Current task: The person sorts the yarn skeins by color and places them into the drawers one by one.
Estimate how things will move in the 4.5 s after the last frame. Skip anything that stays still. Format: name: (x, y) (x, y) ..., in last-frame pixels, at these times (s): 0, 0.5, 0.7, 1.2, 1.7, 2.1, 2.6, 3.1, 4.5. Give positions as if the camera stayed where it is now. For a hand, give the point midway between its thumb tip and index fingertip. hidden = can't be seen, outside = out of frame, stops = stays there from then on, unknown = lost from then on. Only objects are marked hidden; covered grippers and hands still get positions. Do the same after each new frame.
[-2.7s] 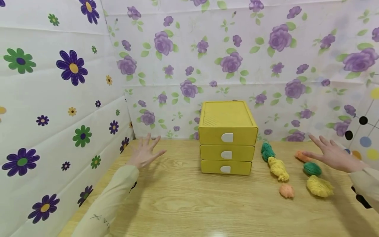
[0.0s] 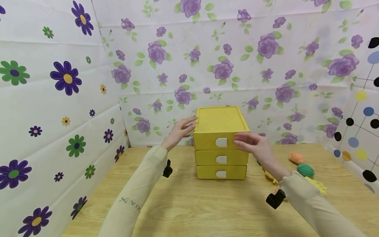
yellow top drawer with white handle: (221, 141) (221, 141) (221, 141) (221, 141) (222, 142) (221, 142) (222, 143) (222, 145) (223, 152)
right hand: (233, 139) (228, 142) (226, 142) (225, 141) (224, 141) (224, 141) (225, 142) (226, 145) (228, 154)

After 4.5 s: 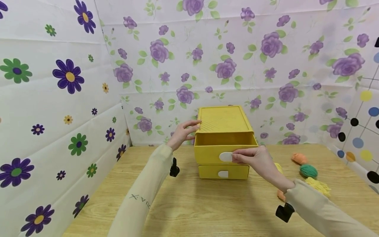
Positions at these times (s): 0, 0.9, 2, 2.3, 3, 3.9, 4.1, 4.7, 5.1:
right hand: (230, 154) (232, 156) (273, 148) (280, 153) (289, 171) (284, 184) (283, 185) (280, 188) (279, 189)

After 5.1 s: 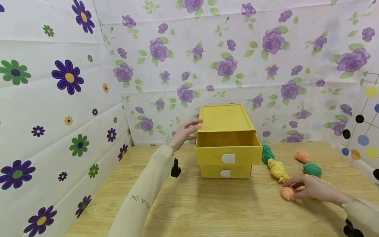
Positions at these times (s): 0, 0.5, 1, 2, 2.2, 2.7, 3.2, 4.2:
small round orange yarn skein: (288, 193) (288, 191) (286, 176) (284, 149) (281, 139) (270, 130) (253, 127) (215, 135)
right hand: (282, 188) (282, 185) (282, 172) (280, 145) (278, 138) (268, 128) (249, 126) (213, 133)

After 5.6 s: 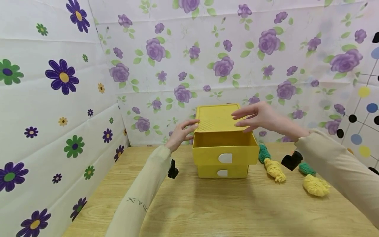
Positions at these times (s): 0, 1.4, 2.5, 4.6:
right hand: (232, 120) (274, 121) (290, 141) unknown

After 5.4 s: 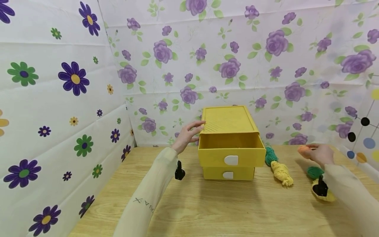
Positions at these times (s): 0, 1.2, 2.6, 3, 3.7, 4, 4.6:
oblong orange yarn skein: (305, 151) (290, 146) (268, 128) (253, 130) (245, 136) (246, 143) (246, 143)
right hand: (299, 147) (286, 141) (265, 126) (251, 128) (243, 133) (244, 132) (245, 137)

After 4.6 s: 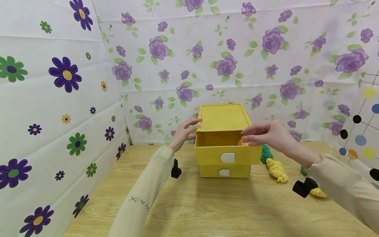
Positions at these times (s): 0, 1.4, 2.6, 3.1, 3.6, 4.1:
yellow top drawer with white handle: (228, 151) (227, 152) (226, 148) (225, 143) (225, 140) (225, 140)
right hand: (241, 135) (233, 156) (229, 149) (228, 144) (227, 140) (228, 140)

